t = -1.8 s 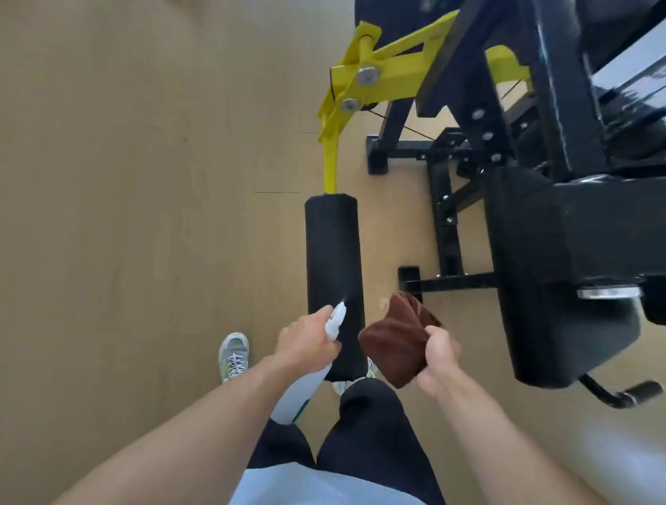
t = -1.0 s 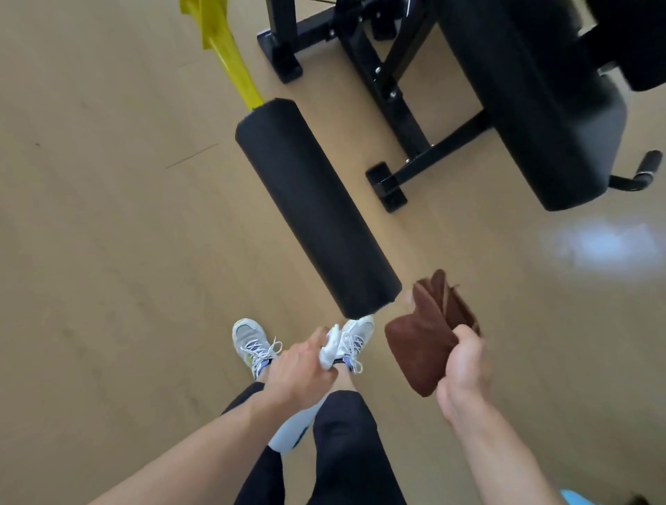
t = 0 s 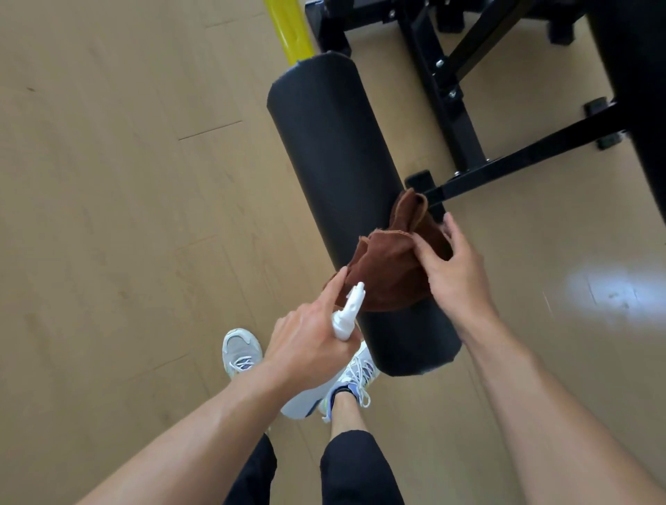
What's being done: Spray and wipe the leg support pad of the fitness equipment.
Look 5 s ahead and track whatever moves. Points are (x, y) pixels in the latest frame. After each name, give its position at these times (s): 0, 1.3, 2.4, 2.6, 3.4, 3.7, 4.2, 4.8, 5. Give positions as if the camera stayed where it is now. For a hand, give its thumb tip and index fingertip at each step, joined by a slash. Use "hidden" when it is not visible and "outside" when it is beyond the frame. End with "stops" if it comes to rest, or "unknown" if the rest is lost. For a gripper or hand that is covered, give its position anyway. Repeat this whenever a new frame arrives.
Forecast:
white spray bottle: (323, 359) (297, 270) (303, 319) (320, 345) (328, 337) (327, 324) (314, 291) (314, 271) (313, 322)
brown cleaning cloth: (393, 260) (315, 105) (301, 76) (327, 147) (443, 289) (431, 285) (432, 266) (455, 247) (455, 252)
left hand: (352, 330)/(351, 261) (316, 237)/(303, 179) (317, 284)/(297, 225) (337, 314)/(326, 250) (357, 301)/(354, 233) (351, 295)/(347, 250) (332, 262)/(332, 227) (338, 222)/(338, 206) (342, 286)/(347, 258)
right hand: (410, 232)/(433, 214) (288, 118)/(354, 54) (282, 74)/(335, 18) (329, 162)/(343, 104) (448, 293)/(428, 302) (441, 277)/(427, 278) (438, 261)/(424, 272) (453, 249)/(438, 247) (448, 251)/(437, 246)

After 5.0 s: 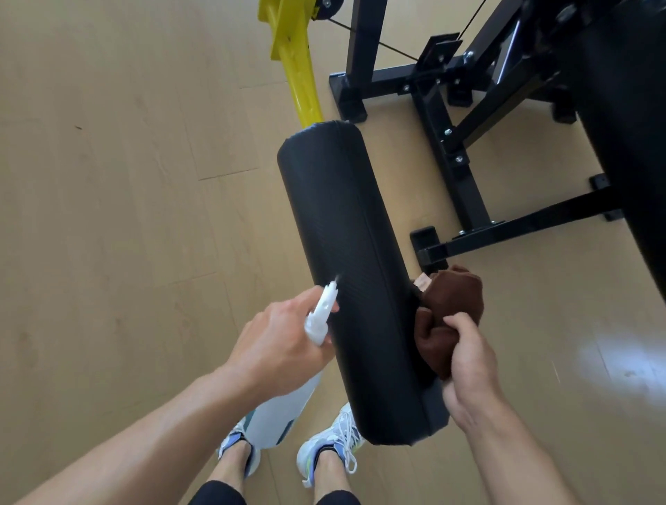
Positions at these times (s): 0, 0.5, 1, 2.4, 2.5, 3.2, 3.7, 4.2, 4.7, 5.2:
white spray bottle: (291, 380) (306, 481) (283, 431) (289, 329) (287, 316) (287, 350) (335, 370) (306, 366) (290, 361) (302, 480)
brown cleaning cloth: (447, 318) (454, 322) (389, 380) (376, 336) (365, 299) (365, 257) (423, 402) (442, 406) stops
left hand: (325, 344)/(334, 314) (343, 457)/(347, 430) (318, 404)/(326, 331) (314, 295)/(312, 229) (312, 283)/(308, 217) (316, 322)/(316, 249) (365, 343)/(389, 271) (331, 325)/(327, 303) (319, 325)/(318, 301) (336, 451)/(343, 423)
right hand: (440, 316)/(429, 309) (453, 337)/(450, 312) (352, 406)/(390, 349) (350, 341)/(379, 293) (340, 289)/(368, 244) (351, 317)/(343, 271) (435, 398)/(427, 340) (452, 373)/(434, 343) (438, 358)/(433, 331) (439, 344)/(428, 353)

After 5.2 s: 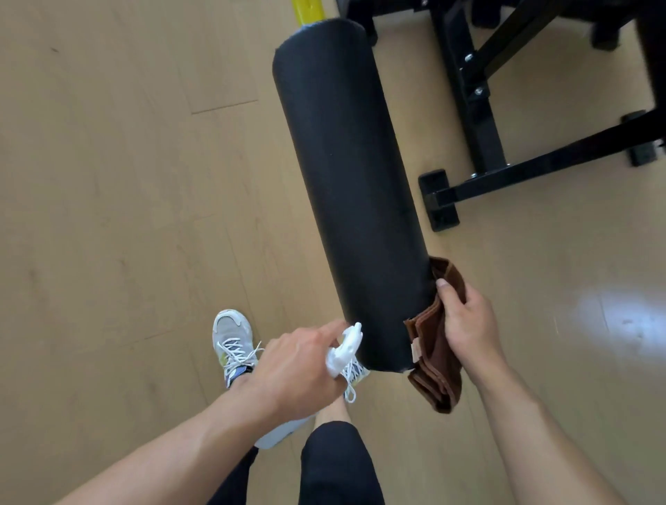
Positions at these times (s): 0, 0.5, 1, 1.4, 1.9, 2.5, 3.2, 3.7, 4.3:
white spray bottle: (302, 398) (280, 363) (229, 299) (240, 297) (251, 310) (279, 296) (291, 257) (291, 329) (315, 421)
brown cleaning cloth: (437, 338) (410, 321) (351, 170) (310, 67) (372, 318) (362, 184) (416, 245) (417, 252) (445, 326)
left hand: (335, 374)/(342, 349) (313, 344)/(332, 289) (256, 276)/(269, 223) (264, 272)/(271, 220) (283, 286)/(295, 239) (307, 267)/(312, 225) (320, 219)/(313, 203) (326, 303)/(323, 284) (340, 414)/(344, 395)
right hand: (443, 279)/(430, 287) (402, 324)/(409, 297) (309, 192)/(328, 136) (289, 129)/(277, 54) (369, 382)/(360, 346) (338, 190)/(375, 139) (431, 233)/(417, 226) (432, 240)/(416, 227) (466, 319)/(452, 312)

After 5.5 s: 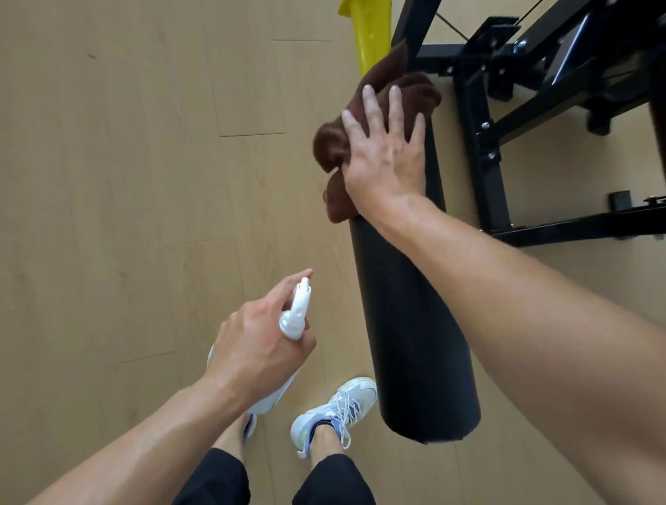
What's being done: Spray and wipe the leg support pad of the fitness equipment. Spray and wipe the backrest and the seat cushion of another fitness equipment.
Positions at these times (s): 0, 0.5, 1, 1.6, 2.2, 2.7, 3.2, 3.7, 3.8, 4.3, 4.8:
white spray bottle: (273, 356) (276, 348) (274, 354) (328, 468) hidden hidden hidden hidden hidden outside outside
brown cleaning cloth: (369, 127) (359, 306) (378, 143) (452, 366) outside outside hidden outside outside outside outside
left hand: (304, 330)/(313, 266) (308, 324)/(314, 265) (305, 325)/(311, 273) (357, 417)/(381, 347) outside unknown
right hand: (348, 161)/(352, 113) (358, 308)/(344, 272) (379, 166)/(386, 117) (413, 452)/(439, 385) outside outside unknown

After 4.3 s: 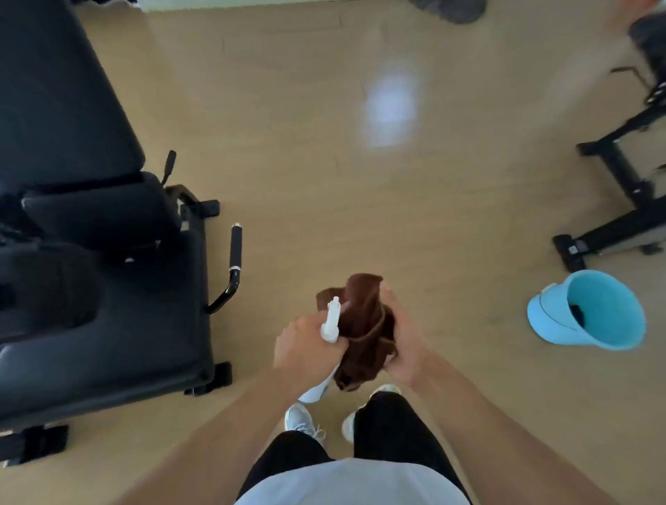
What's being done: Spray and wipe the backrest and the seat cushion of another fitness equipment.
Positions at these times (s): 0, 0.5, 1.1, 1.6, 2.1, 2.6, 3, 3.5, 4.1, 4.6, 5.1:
white spray bottle: (323, 356) (464, 207) (512, 71) (559, 13) outside outside outside outside outside outside outside
brown cleaning cloth: (361, 329) (483, 194) (548, 64) (589, 16) outside outside outside outside outside outside outside
left hand: (337, 339)/(327, 344) (474, 198)/(494, 190) (536, 58)/(523, 61) (583, 3)/(568, 7) outside outside outside outside outside outside outside
right hand: (378, 285)/(347, 305) (495, 202)/(473, 196) (564, 56)/(546, 67) (582, 24)/(601, 21) outside outside outside outside outside outside outside

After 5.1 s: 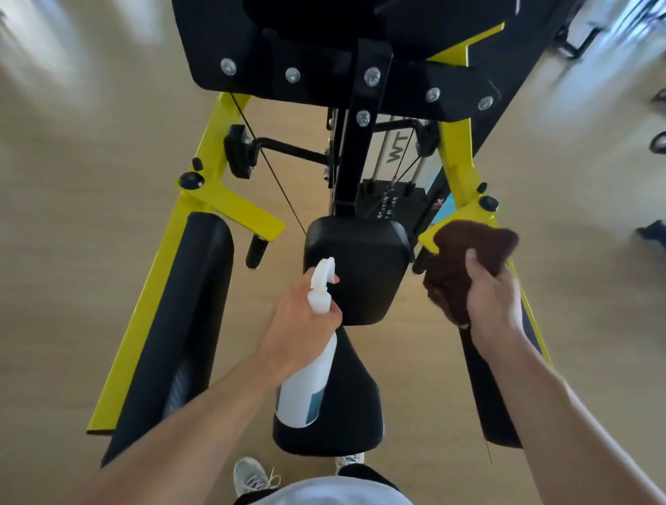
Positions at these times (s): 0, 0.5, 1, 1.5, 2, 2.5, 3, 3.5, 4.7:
white spray bottle: (309, 356) (331, 333) (356, 352) (334, 385) (300, 412) (328, 410) (305, 381) (256, 358) (257, 358)
brown cleaning cloth: (465, 266) (423, 235) (429, 245) (430, 246) (432, 246) (415, 310) (398, 242) (324, 234) (365, 231)
left hand: (332, 311)/(339, 295) (356, 290)/(361, 268) (386, 303)/(385, 294) (362, 335)/(356, 316) (320, 350)/(313, 339) (357, 364)/(356, 343) (323, 337)/(315, 302) (277, 323)/(284, 308) (270, 315)/(271, 282)
right hand: (467, 248)/(458, 248) (436, 213)/(421, 218) (443, 232)/(424, 235) (440, 235)/(428, 238) (444, 235)/(433, 235) (420, 297)/(412, 299) (371, 279)/(388, 239) (298, 283)/(280, 262) (361, 248)/(375, 212)

